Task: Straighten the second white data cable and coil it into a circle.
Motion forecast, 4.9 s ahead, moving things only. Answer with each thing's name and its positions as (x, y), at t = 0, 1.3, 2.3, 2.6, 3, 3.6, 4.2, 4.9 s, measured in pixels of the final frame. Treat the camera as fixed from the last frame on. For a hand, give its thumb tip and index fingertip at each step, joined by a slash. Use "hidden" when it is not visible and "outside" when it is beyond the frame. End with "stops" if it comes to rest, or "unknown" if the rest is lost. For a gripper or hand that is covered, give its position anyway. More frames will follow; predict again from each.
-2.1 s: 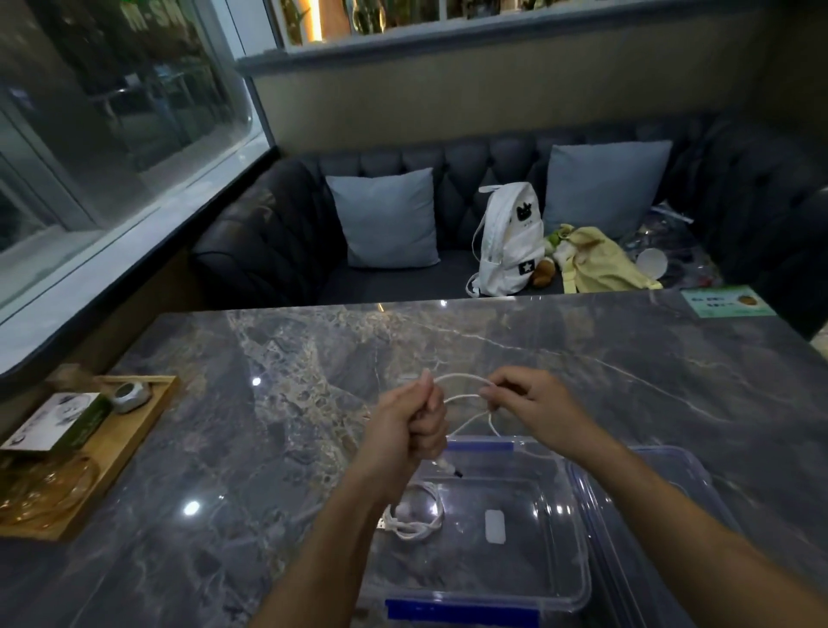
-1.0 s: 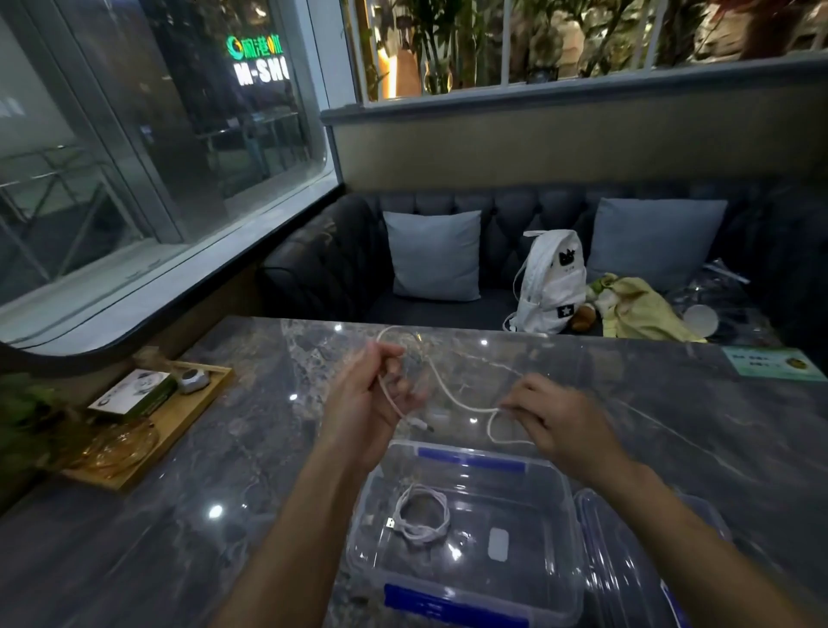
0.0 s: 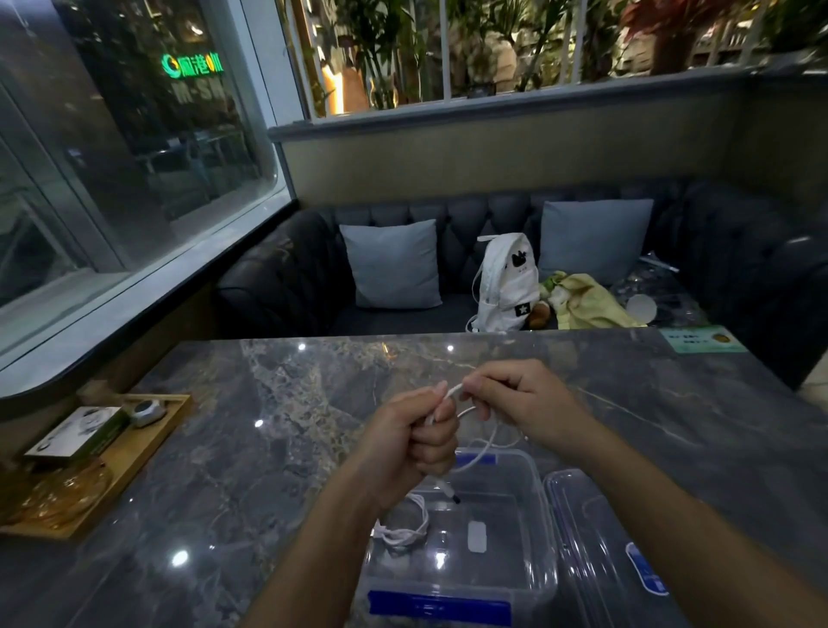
white USB data cable: (468, 430) (374, 403) (444, 428) (406, 418) (398, 457) (461, 482) (440, 457) (485, 466)
left hand: (451, 386)/(442, 417) (319, 359)/(330, 389) (410, 402)/(410, 441) (365, 374)/(365, 409) (385, 394)/(409, 416) (450, 428)/(451, 472) (405, 403)/(392, 452) (462, 408)/(462, 455)
right hand: (465, 378)/(466, 409) (456, 451)/(413, 432) (495, 380)/(485, 366) (496, 422)/(464, 406) (466, 495)/(444, 502) (475, 439)/(476, 438) (451, 424)/(437, 438) (489, 406)/(485, 437)

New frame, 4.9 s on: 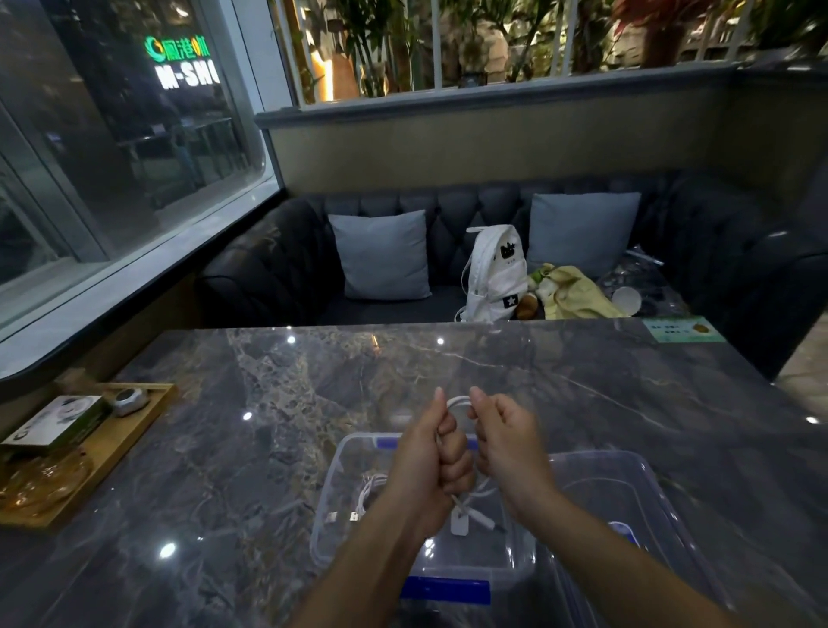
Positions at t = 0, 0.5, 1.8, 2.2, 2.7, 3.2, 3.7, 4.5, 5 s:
white USB data cable: (466, 448) (481, 463) (442, 437) (451, 445) (438, 452) (435, 468) (428, 457) (425, 441) (421, 448)
left hand: (444, 392)/(443, 437) (460, 401)/(476, 473) (419, 387)/(410, 422) (434, 387)/(424, 427) (418, 391)/(405, 426) (425, 403)/(417, 447) (408, 397)/(415, 439) (400, 439)/(413, 440) (408, 450)/(386, 441)
right hand: (471, 390)/(466, 421) (475, 401)/(520, 434) (461, 408)/(464, 415) (448, 437)/(456, 396) (448, 421)/(464, 436) (443, 422)/(443, 452) (437, 414)/(443, 436) (436, 398)/(447, 426) (432, 412)/(439, 437)

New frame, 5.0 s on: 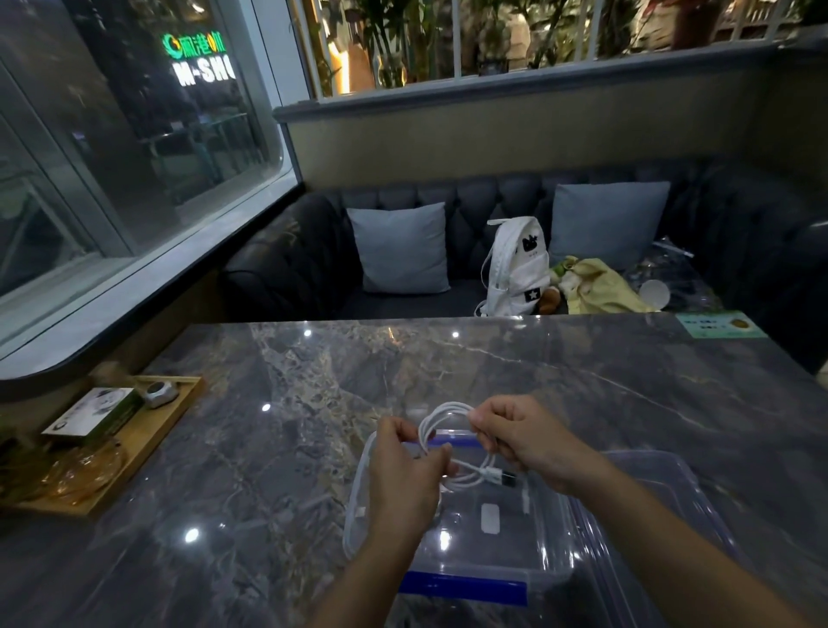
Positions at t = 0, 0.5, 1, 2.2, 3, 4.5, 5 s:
white USB data cable: (457, 447) (473, 434) (466, 445) (475, 433) (492, 459) (452, 431) (462, 436)
left hand: (442, 448)/(421, 438) (463, 444)/(464, 420) (448, 457)/(448, 456) (462, 431)/(462, 427) (475, 439)/(497, 452) (409, 410)/(409, 402) (427, 416)/(450, 420)
right hand: (467, 410)/(476, 436) (484, 404)/(496, 428) (494, 445)/(486, 436) (481, 422)/(483, 438) (511, 444)/(517, 451) (468, 408)/(473, 412) (477, 393)/(470, 386)

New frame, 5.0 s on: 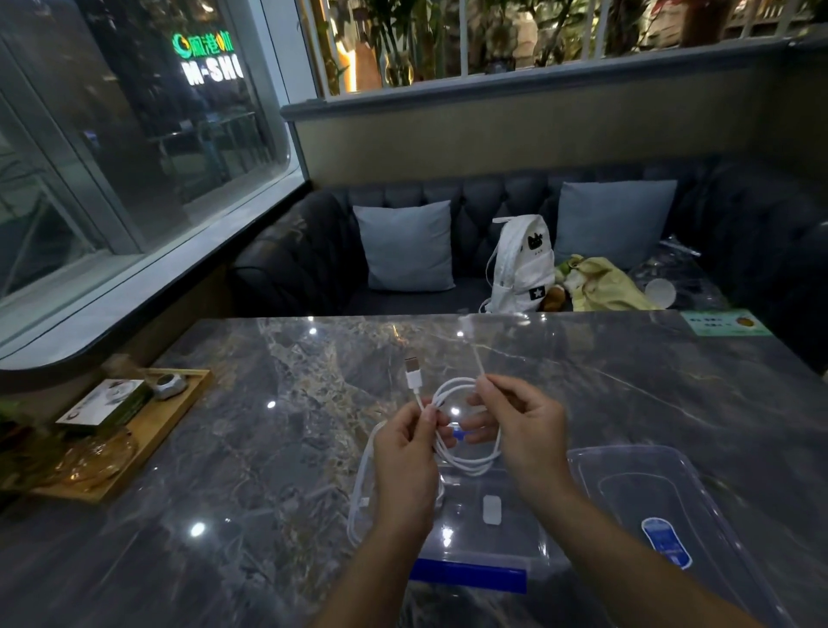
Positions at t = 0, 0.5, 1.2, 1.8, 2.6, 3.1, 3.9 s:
white USB data cable: (464, 425) (480, 457) (470, 456) (470, 460) (473, 461) (477, 458) (459, 467)
left hand: (430, 405)/(453, 409) (458, 434)/(462, 402) (452, 417)/(467, 418) (468, 432)/(479, 428) (466, 431)/(480, 428) (473, 436)/(468, 421) (451, 439)/(458, 445)
right hand: (479, 383)/(472, 377) (486, 431)/(481, 444) (465, 427)/(461, 412) (474, 428)/(474, 426) (471, 432)/(473, 436) (469, 440)/(485, 430) (477, 421)/(465, 403)

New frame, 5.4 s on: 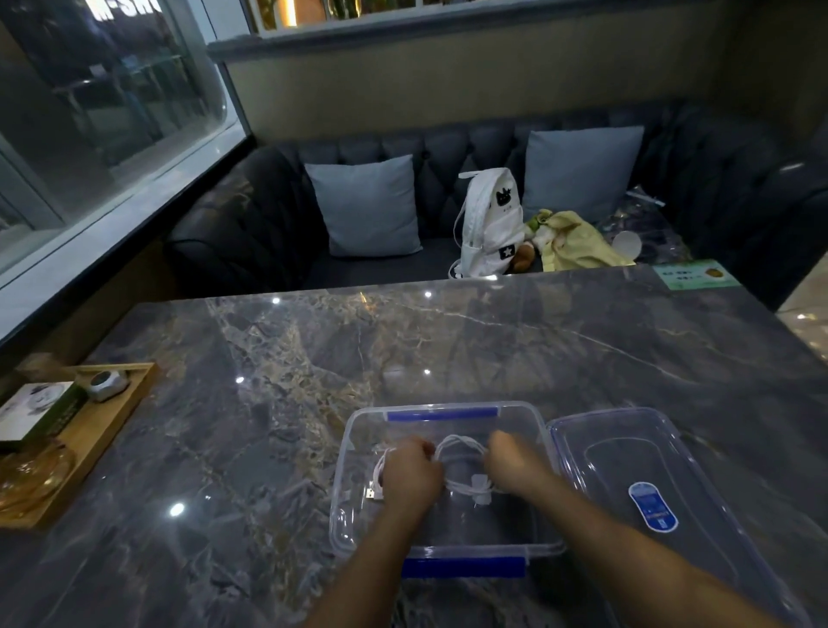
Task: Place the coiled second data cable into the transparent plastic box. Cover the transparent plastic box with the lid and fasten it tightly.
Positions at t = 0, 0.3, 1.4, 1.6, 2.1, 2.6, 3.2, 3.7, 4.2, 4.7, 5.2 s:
white USB data cable: (462, 466) (468, 471) (479, 462) stops
transparent plastic lid with blue label: (652, 506) (652, 506) (676, 529) (669, 525) (691, 485) (617, 384) (464, 439) (452, 471) (456, 448) stops
left hand: (437, 457)/(438, 452) (452, 467)/(455, 454) (607, 447)/(588, 421) (620, 465)/(582, 409) (610, 389)/(589, 386) (487, 327)/(498, 329) (371, 411)/(363, 435) (356, 466)/(362, 456) (365, 441)/(365, 444) (358, 450)/(359, 461) (403, 430)/(404, 404)
right hand: (490, 456)/(491, 453) (495, 456)/(495, 452) (699, 569)/(715, 503) outside/(712, 521) (729, 604)/(735, 486) (701, 484)/(723, 381) (514, 412)/(527, 394) (498, 427)/(512, 401) (502, 397)/(519, 386) (513, 392)/(517, 398) (500, 383)/(509, 372)

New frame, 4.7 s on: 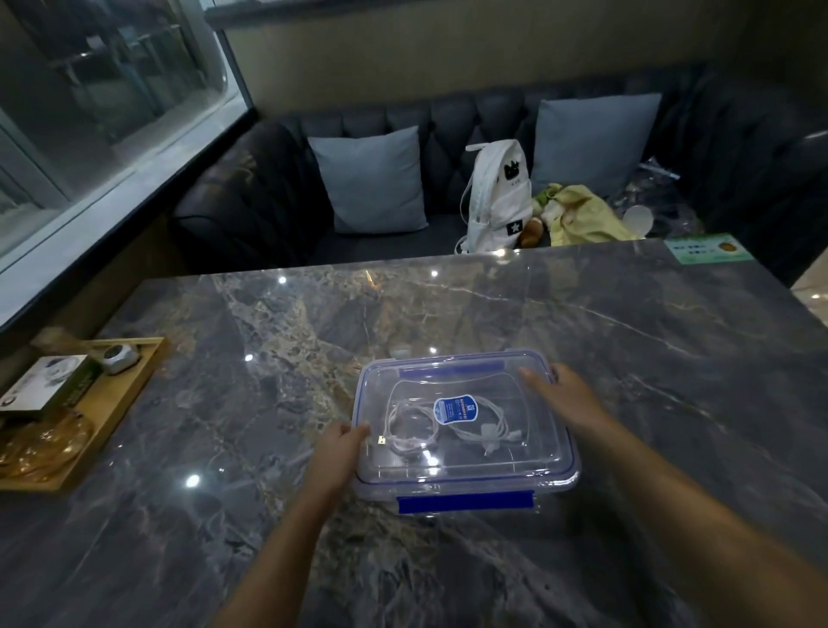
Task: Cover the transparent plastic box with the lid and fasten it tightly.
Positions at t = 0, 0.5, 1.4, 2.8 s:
left hand: (364, 421)/(365, 431) (408, 401)/(409, 377) (486, 514)/(512, 434) (494, 467)/(503, 428)
right hand: (518, 365)/(521, 371) (505, 357)/(514, 346) (472, 344)/(488, 355) (465, 378)/(464, 352)

